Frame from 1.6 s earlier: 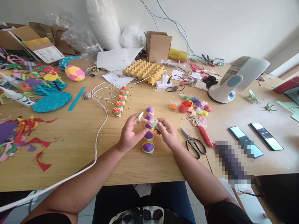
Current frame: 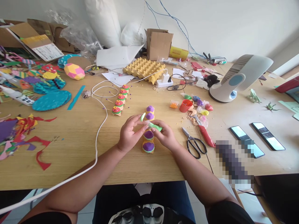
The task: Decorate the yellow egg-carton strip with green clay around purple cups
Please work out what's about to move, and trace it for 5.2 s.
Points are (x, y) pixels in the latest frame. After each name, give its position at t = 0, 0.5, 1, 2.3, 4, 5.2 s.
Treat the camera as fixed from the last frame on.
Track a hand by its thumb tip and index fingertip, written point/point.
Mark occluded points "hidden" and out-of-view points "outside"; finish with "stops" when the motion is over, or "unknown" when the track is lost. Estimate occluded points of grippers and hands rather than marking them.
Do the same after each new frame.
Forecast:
small plastic bag of light green clay: (155, 126) (154, 126) (156, 126) (155, 130) (171, 117) (172, 120)
small piece of light green clay: (143, 116) (140, 118) (142, 117) (145, 117) hidden (151, 127)
right hand: (151, 129)/(149, 124) (150, 130)/(148, 124) (153, 127)/(150, 123) (156, 125)/(155, 126) (170, 116)/(172, 108) (154, 126)/(154, 127)

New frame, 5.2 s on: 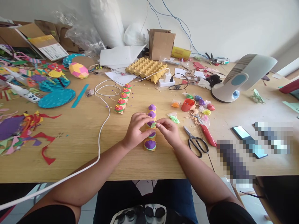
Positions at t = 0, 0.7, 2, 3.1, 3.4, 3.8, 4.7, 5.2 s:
small piece of light green clay: (153, 125) (154, 127) (154, 127) (154, 129) (151, 126) (146, 122) (148, 121) (156, 124)
left hand: (154, 129)/(154, 120) (152, 129)/(156, 124) (152, 129)/(156, 124) (153, 131)/(156, 127) (153, 131)/(155, 128) (148, 124)/(149, 122) (149, 123)/(150, 121) (156, 126)/(159, 120)
right hand: (156, 124)/(156, 125) (153, 126)/(153, 130) (152, 129)/(151, 129) (152, 130)/(155, 137) (152, 130)/(153, 135) (164, 118)/(162, 120) (167, 120)/(165, 118) (157, 124)/(156, 127)

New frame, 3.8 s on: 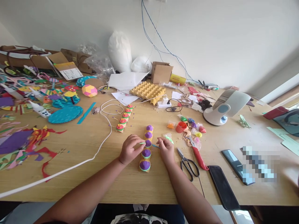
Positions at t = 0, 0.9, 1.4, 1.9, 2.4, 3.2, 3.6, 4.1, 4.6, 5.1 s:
small piece of light green clay: (143, 143) (144, 142) (151, 145) (152, 148) (151, 147) (150, 149) (151, 149) (152, 146) (152, 146) (151, 148)
left hand: (144, 144)/(145, 143) (145, 144)/(146, 143) (151, 147)/(154, 142) (149, 150)/(152, 147) (148, 149)/(151, 145) (149, 151)/(152, 146) (149, 150)/(152, 147) (148, 148)/(150, 142) (148, 149)/(151, 143) (151, 155)/(153, 147)
right hand: (159, 140)/(157, 141) (161, 142)/(160, 140) (152, 145)/(151, 148) (151, 149)/(152, 151) (151, 147)/(150, 152) (150, 150)/(151, 151) (149, 151)/(148, 151) (154, 145)/(153, 151) (153, 146)/(152, 151) (151, 147)/(151, 154)

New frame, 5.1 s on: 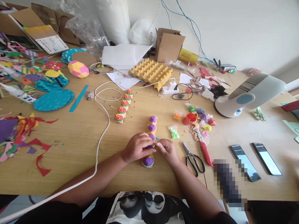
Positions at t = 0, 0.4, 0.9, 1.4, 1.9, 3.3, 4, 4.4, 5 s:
small piece of light green clay: (155, 144) (155, 144) (153, 144) (154, 142) (153, 143) (154, 137) (152, 130) stops
left hand: (155, 151)/(158, 143) (152, 145)/(155, 142) (151, 144)/(149, 146) (151, 142)/(153, 140) (152, 144)/(155, 141) (150, 137)/(149, 137) (146, 129)/(147, 129) (147, 130)/(146, 132) (146, 130)/(146, 131)
right hand: (156, 143)/(155, 150) (159, 142)/(153, 145) (155, 144)/(154, 147) (155, 143)/(156, 143) (154, 144)/(154, 144) (157, 138)/(158, 140) (158, 129)/(157, 132) (156, 132)/(156, 134) (156, 132)/(155, 134)

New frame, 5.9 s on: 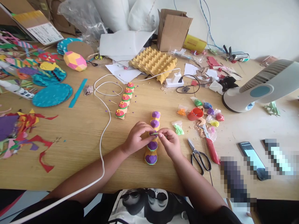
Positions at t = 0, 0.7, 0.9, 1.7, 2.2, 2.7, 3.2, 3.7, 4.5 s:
right hand: (158, 133)/(157, 134) (153, 137)/(154, 135) (155, 135)/(154, 136) (156, 133)/(155, 136) (157, 134)/(154, 139) (156, 134)/(156, 134) (155, 136)/(155, 133) (157, 135)/(157, 135) (158, 132)/(158, 134)

